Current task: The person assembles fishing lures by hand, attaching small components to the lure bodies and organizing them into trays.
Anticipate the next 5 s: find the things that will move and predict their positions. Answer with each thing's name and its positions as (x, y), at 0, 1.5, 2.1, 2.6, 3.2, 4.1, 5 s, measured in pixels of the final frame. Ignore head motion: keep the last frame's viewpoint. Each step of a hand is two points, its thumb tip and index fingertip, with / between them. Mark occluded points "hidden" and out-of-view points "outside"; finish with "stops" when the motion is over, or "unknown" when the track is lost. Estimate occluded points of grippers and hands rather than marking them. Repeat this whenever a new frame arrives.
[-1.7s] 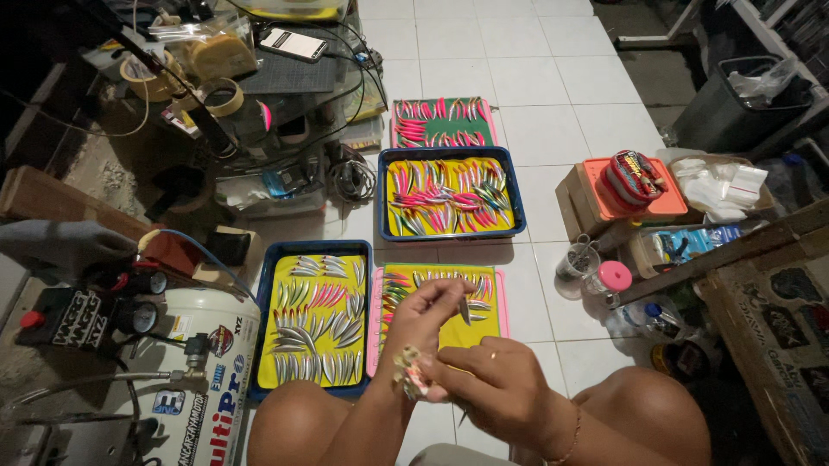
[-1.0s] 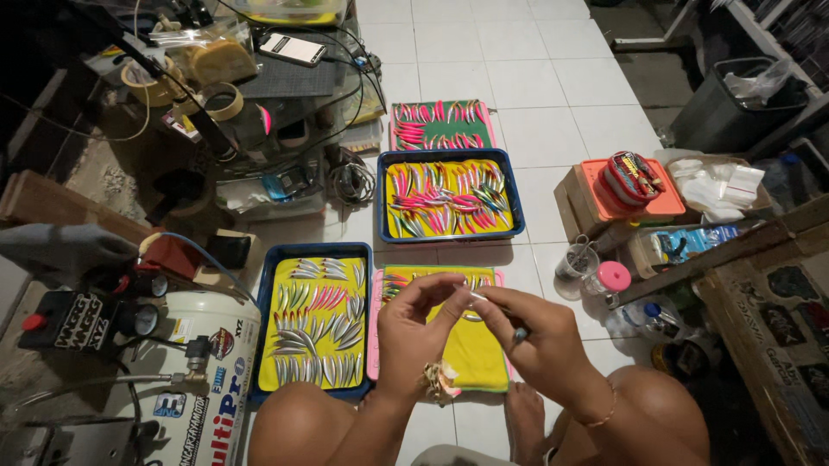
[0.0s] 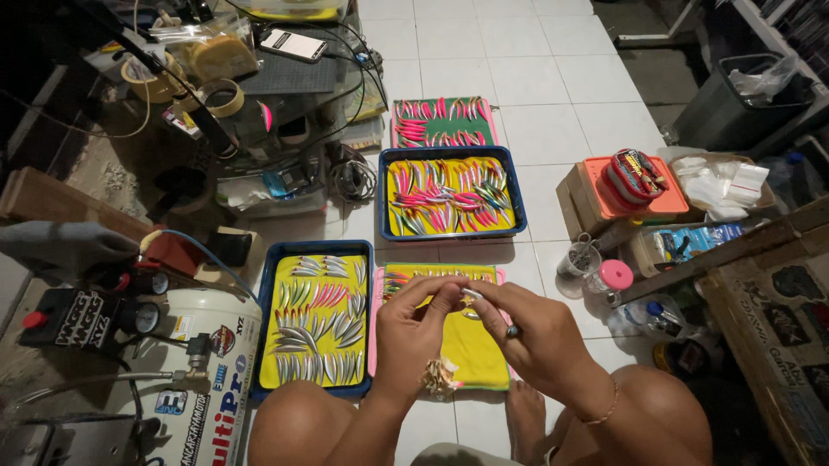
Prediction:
left hand: (456, 287)/(465, 280) (428, 273)/(427, 294) (452, 284)/(459, 278) (442, 279)/(443, 281) (458, 286)/(459, 297) (451, 286)/(454, 283) (451, 284)/(456, 285)
right hand: (477, 310)/(464, 281) (481, 310)/(466, 319) (480, 312)/(471, 291) (481, 311)/(468, 294) (474, 318)/(461, 316) (472, 316)/(462, 303) (468, 315)/(459, 302)

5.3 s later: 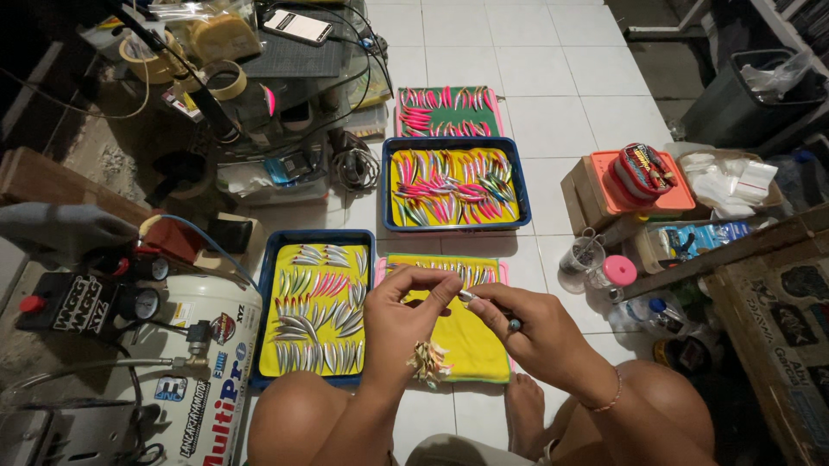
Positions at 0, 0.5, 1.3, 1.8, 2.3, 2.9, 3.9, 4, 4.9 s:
small silver fishing lure: (468, 296) (471, 298) (472, 295) (474, 286) (476, 289) (488, 283) (490, 318) (490, 314) (472, 296)
left hand: (457, 278)/(454, 279) (457, 280)/(454, 285) (455, 281)/(453, 282) (468, 282)/(480, 280) (453, 276)/(471, 285) (489, 296)/(478, 324) (478, 285)/(475, 274) (481, 286)/(473, 276) (456, 278)/(455, 281)
right hand: (476, 311)/(469, 298) (473, 313)/(468, 295) (472, 312)/(468, 291) (478, 307)/(474, 293) (485, 295)/(479, 285) (494, 284)/(486, 289) (487, 295)/(488, 318) (486, 295)/(478, 318) (482, 303)/(489, 325)

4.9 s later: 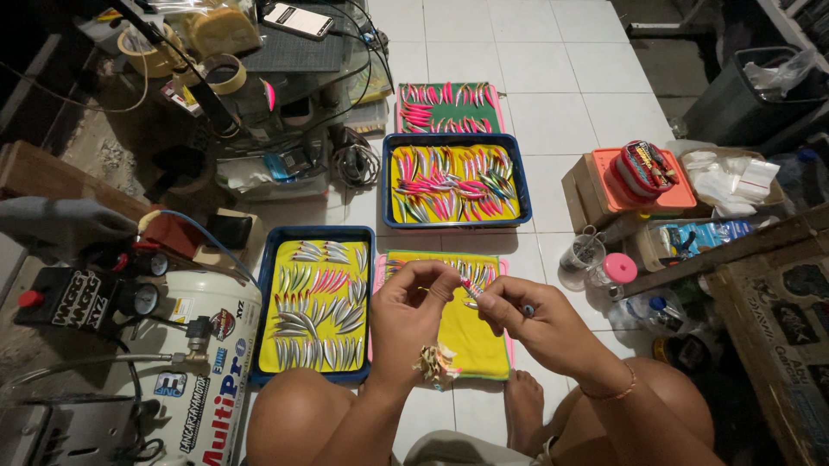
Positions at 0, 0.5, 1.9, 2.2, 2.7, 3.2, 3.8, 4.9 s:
small silver fishing lure: (473, 293) (468, 282) (444, 279) (445, 281) (440, 281) (431, 281) stops
left hand: (456, 274)/(455, 277) (417, 255)/(428, 284) (460, 272)/(449, 266) (448, 268)/(449, 270) (455, 272)/(448, 267) (454, 275)/(445, 274) (459, 279)/(445, 275) (443, 267)/(443, 274)
right hand: (483, 299)/(489, 321) (484, 294)/(467, 290) (482, 291)/(466, 287) (482, 293)/(466, 288) (479, 295)/(463, 286) (475, 295)/(460, 288) (475, 296)/(463, 283) (476, 294)/(466, 283)

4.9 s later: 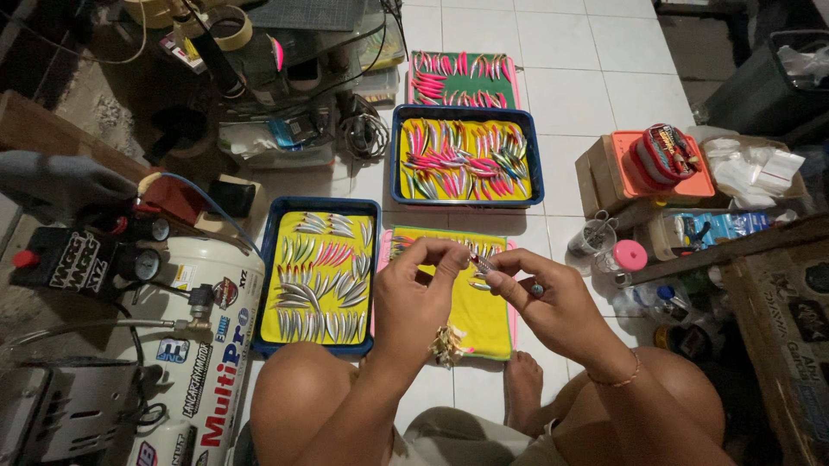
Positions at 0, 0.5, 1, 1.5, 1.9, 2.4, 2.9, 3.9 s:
small silver fishing lure: (482, 263) (449, 241) (470, 281) (364, 256) stops
flat pink tray with yellow cloth and lures: (457, 299) (457, 299) (457, 299) (457, 299) (446, 289) (451, 290) (463, 281) (351, 297)
left hand: (462, 248)/(461, 254) (406, 221)/(421, 257) (401, 216)/(418, 247) (384, 224)/(401, 235) (330, 255)/(334, 269) (396, 328)/(381, 319) (395, 328)/(387, 320) (322, 385)/(313, 382)
right hand: (492, 276)/(482, 264) (458, 251)/(459, 248) (476, 291)/(479, 293) (498, 290)/(506, 295) (510, 319)/(517, 323) (521, 319)/(528, 326) (530, 314)/(535, 312) (430, 283)/(421, 276)

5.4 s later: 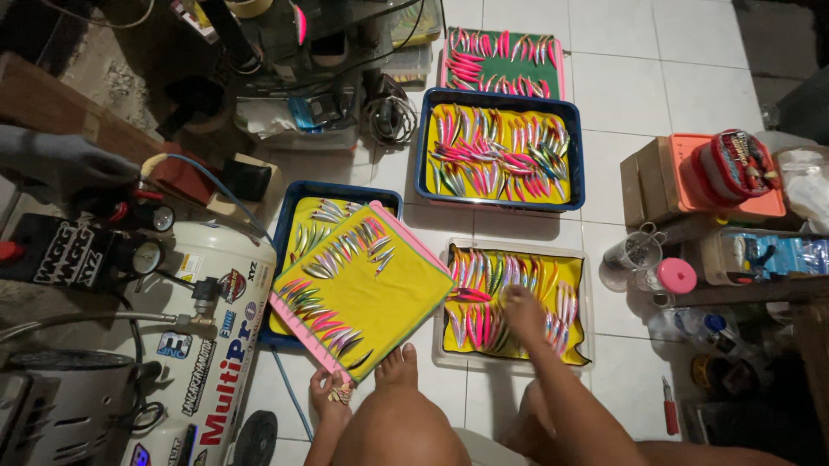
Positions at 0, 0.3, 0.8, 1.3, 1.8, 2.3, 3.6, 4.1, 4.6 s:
flat pink tray with yellow cloth and lures: (364, 291) (361, 292) (359, 292) (364, 285) (415, 268) (425, 261) stops
white tray with yellow lining and lures: (513, 307) (513, 307) (513, 307) (513, 307) (513, 307) (513, 307) (483, 335) (487, 340) (479, 338)
left hand: (339, 371)/(327, 368) (337, 371)/(324, 367) (333, 374)/(323, 371) (329, 369)/(319, 363) (356, 326)/(350, 316) (357, 317)/(351, 310) (365, 316)/(357, 309) (360, 310)/(355, 304) (354, 301)/(349, 295)
right hand: (504, 303)/(511, 291) (441, 295)/(442, 292) (434, 283)/(441, 268) (449, 280)/(448, 276) (495, 288)/(495, 289) (495, 282)/(501, 282) (457, 396)/(439, 389) (456, 410)/(450, 403) (523, 314)/(531, 315)

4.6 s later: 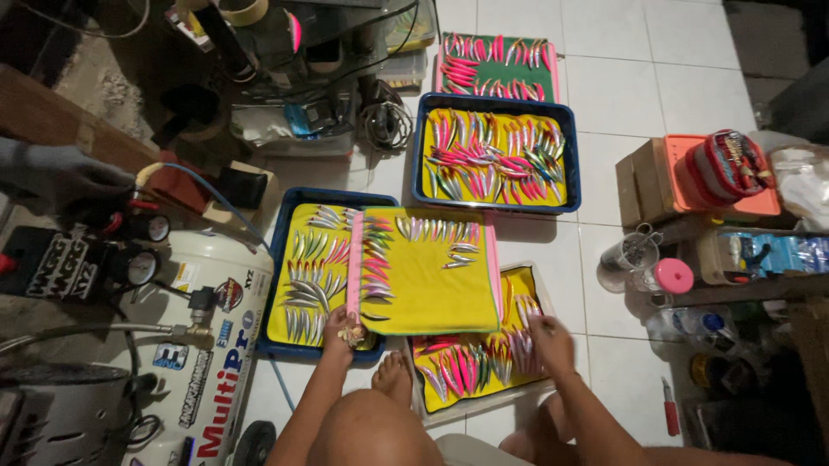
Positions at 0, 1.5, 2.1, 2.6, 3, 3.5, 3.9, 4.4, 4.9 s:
flat pink tray with yellow cloth and lures: (425, 271) (483, 178) stops
white tray with yellow lining and lures: (482, 347) (482, 347) (482, 347) (475, 330) (483, 333) (478, 307) (492, 311) (506, 340) (506, 340)
left hand: (354, 307)/(348, 301) (410, 222)/(402, 219) (400, 231)/(392, 231) (329, 249)/(314, 250) (280, 274)/(294, 324) (433, 225)/(437, 221) (452, 265)/(420, 244) (399, 275)/(399, 286) (428, 288)/(408, 257)
right hand: (526, 318)/(534, 319) (549, 217)/(550, 213) (564, 212)/(557, 223) (543, 323)/(556, 326) (556, 335)/(564, 341) (544, 318)/(549, 319) (556, 311)/(557, 309) (530, 318)/(535, 311) (531, 319)/(533, 311)

